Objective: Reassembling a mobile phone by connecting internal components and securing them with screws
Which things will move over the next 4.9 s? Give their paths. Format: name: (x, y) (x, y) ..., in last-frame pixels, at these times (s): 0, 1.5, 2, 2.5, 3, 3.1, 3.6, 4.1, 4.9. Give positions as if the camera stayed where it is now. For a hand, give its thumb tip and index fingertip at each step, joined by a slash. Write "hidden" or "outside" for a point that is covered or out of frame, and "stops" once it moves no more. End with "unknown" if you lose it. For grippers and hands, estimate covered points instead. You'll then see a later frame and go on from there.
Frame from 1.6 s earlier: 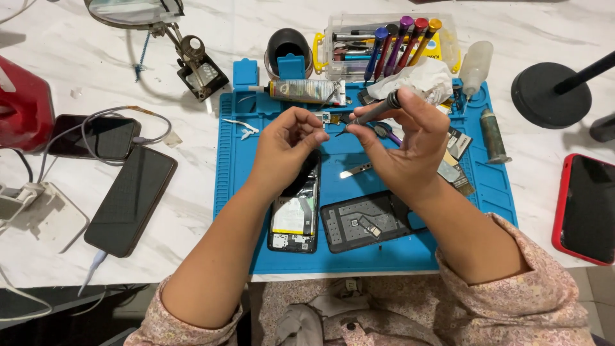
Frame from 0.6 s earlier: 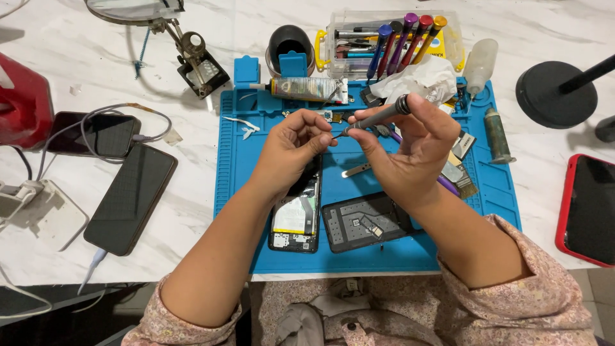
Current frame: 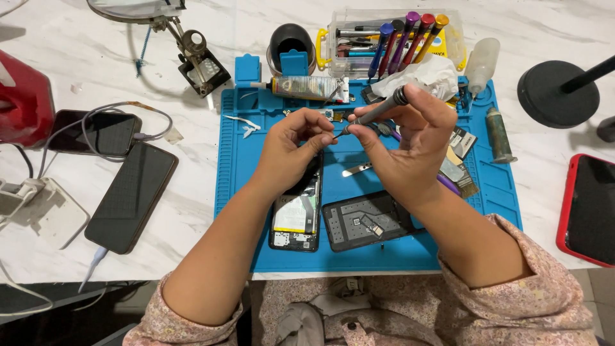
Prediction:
gray precision screwdriver: (375, 112) (331, 131) (330, 133) (331, 142) (322, 144) (324, 145) (328, 141) (319, 142) (318, 149)
left hand: (331, 136)/(330, 130) (302, 144)/(304, 146) (291, 132)/(293, 134) (272, 149)/(273, 147) (267, 158)/(276, 146) (265, 157)/(273, 147) (275, 154)/(278, 147) (298, 149)/(298, 140) (305, 143)/(306, 141)
right hand: (355, 128)/(408, 94) (325, 148)/(335, 113) (326, 149)/(331, 115) (327, 153)/(332, 127) (319, 152)/(312, 130) (318, 156)/(318, 135) (317, 159)/(325, 129) (327, 157)/(320, 126) (322, 157)/(319, 141)

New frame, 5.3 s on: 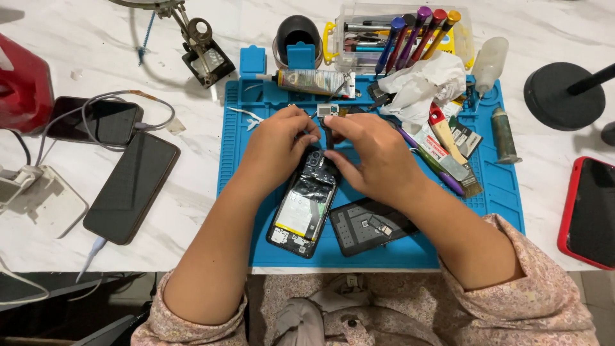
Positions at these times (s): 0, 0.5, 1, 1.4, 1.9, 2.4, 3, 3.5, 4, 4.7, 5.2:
gray precision screwdriver: (329, 135) (336, 137) (370, 129) (369, 129) (374, 122) (342, 132) (335, 134) (333, 137) (330, 139) (341, 129) (339, 132)
left hand: (313, 136)/(313, 139) (320, 136)/(319, 139) (326, 139)/(330, 139) (327, 140)/(331, 140) (327, 138)/(332, 137) (316, 121)/(320, 111) (311, 116)/(319, 110) (312, 117)/(319, 109) (312, 118)/(319, 110) (316, 148)/(319, 142) (315, 154)/(317, 149)
right hand: (329, 152)/(326, 121) (330, 148)/(333, 126) (365, 137)/(403, 111) (359, 135)/(399, 110) (365, 127)/(406, 98) (335, 138)/(351, 111) (327, 143)/(337, 117) (326, 144)/(332, 119) (324, 148)/(330, 127) (334, 140)/(348, 111) (332, 140)/(345, 113)

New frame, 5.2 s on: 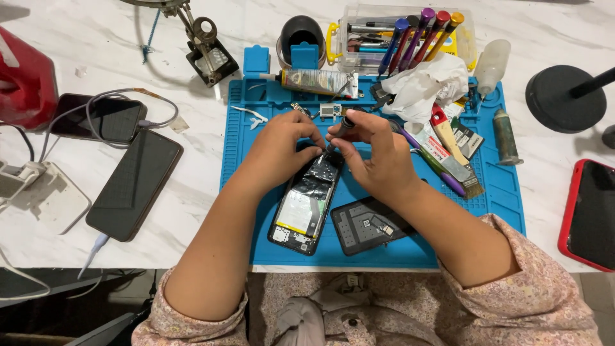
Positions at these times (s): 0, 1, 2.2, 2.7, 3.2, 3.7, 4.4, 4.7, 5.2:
gray precision screwdriver: (342, 131) (340, 132) (327, 144) (334, 136) (329, 135) (331, 144) (321, 143) (333, 135) (335, 137)
left hand: (318, 153)/(320, 148) (318, 158)/(317, 156) (321, 142)/(321, 136) (318, 143)/(321, 136) (317, 142)/(318, 135) (305, 129)/(311, 126) (280, 114)/(286, 112) (284, 117)/(288, 114) (308, 130)/(306, 132)
right hand: (335, 139)/(348, 113) (335, 140)/(346, 113) (326, 153)/(327, 139) (330, 148)/(341, 123) (323, 142)/(330, 119) (322, 152)/(332, 139) (320, 152)/(319, 134) (327, 141)/(329, 119) (325, 146)/(337, 125)

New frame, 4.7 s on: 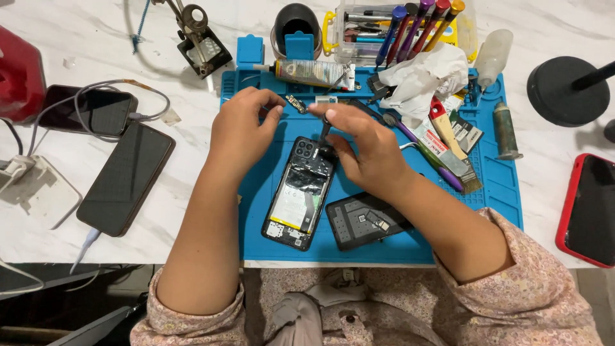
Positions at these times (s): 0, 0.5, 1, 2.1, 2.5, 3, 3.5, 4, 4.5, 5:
gray precision screwdriver: (326, 128) (328, 130) (330, 129) (382, 109) (368, 105) (351, 109) (364, 103) (369, 105) stops
left hand: (277, 109)/(281, 106) (301, 122)/(299, 124) (345, 204)/(331, 204) (309, 111)/(298, 125) (321, 139)/(310, 147) (314, 132)/(310, 138) (336, 156)/(332, 149) (334, 145)/(328, 145) stops
right hand: (320, 134)/(321, 111) (319, 139)/(330, 117) (321, 142)/(330, 115) (379, 141)/(381, 89) (356, 118)/(379, 75) (342, 122)/(361, 84) (351, 114)/(388, 75) (354, 118)/(397, 80) (352, 122)/(394, 86) (352, 123)/(394, 87)

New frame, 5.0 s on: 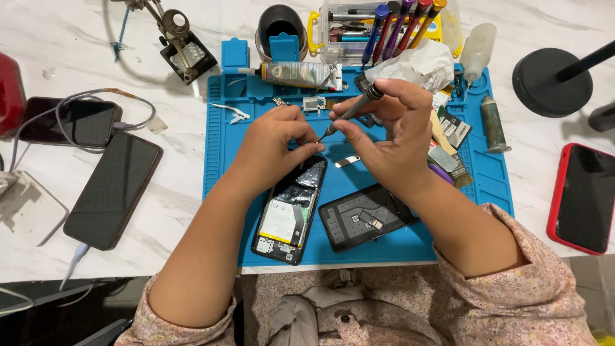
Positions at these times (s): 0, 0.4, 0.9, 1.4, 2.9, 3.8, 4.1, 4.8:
gray precision screwdriver: (352, 111) (350, 111) (349, 114) (352, 112) (365, 113) (332, 121) (327, 117) (301, 119)
left hand: (324, 147)/(313, 149) (324, 147)/(312, 151) (323, 149)/(312, 150) (317, 145)/(316, 144) (316, 135)/(314, 116) (288, 131)/(294, 138) (276, 122)/(281, 120) (273, 117)/(276, 119)
right hand: (338, 125)/(377, 88) (336, 127)/(375, 89) (333, 131)/(370, 94) (335, 125)/(368, 89) (347, 128)/(406, 93) (322, 138)/(348, 104) (318, 131)/(343, 98) (294, 129)/(313, 93)

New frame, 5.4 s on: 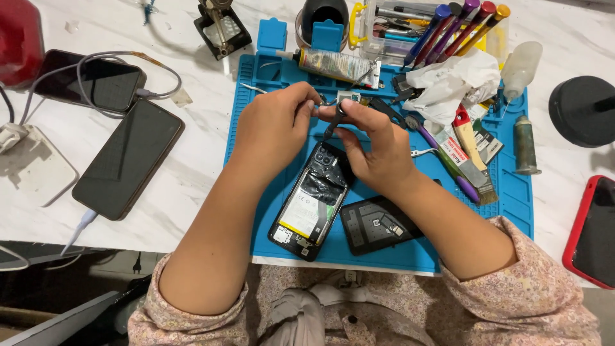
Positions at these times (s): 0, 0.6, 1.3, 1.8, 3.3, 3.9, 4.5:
gray precision screwdriver: (333, 123) (335, 134) (331, 127) (342, 126) (334, 130) (350, 124) (349, 118)
left hand: (307, 103)/(314, 109) (308, 103)/(315, 105) (309, 106)/(315, 107) (308, 103)/(314, 105) (296, 76)/(313, 67) (312, 71)/(323, 69) (316, 95)/(318, 91)
right hand: (332, 128)/(342, 103) (321, 140)/(337, 128) (321, 133)/(329, 116) (329, 132)/(348, 113) (332, 139)/(335, 115) (338, 135)/(365, 98) (339, 132)/(371, 91)

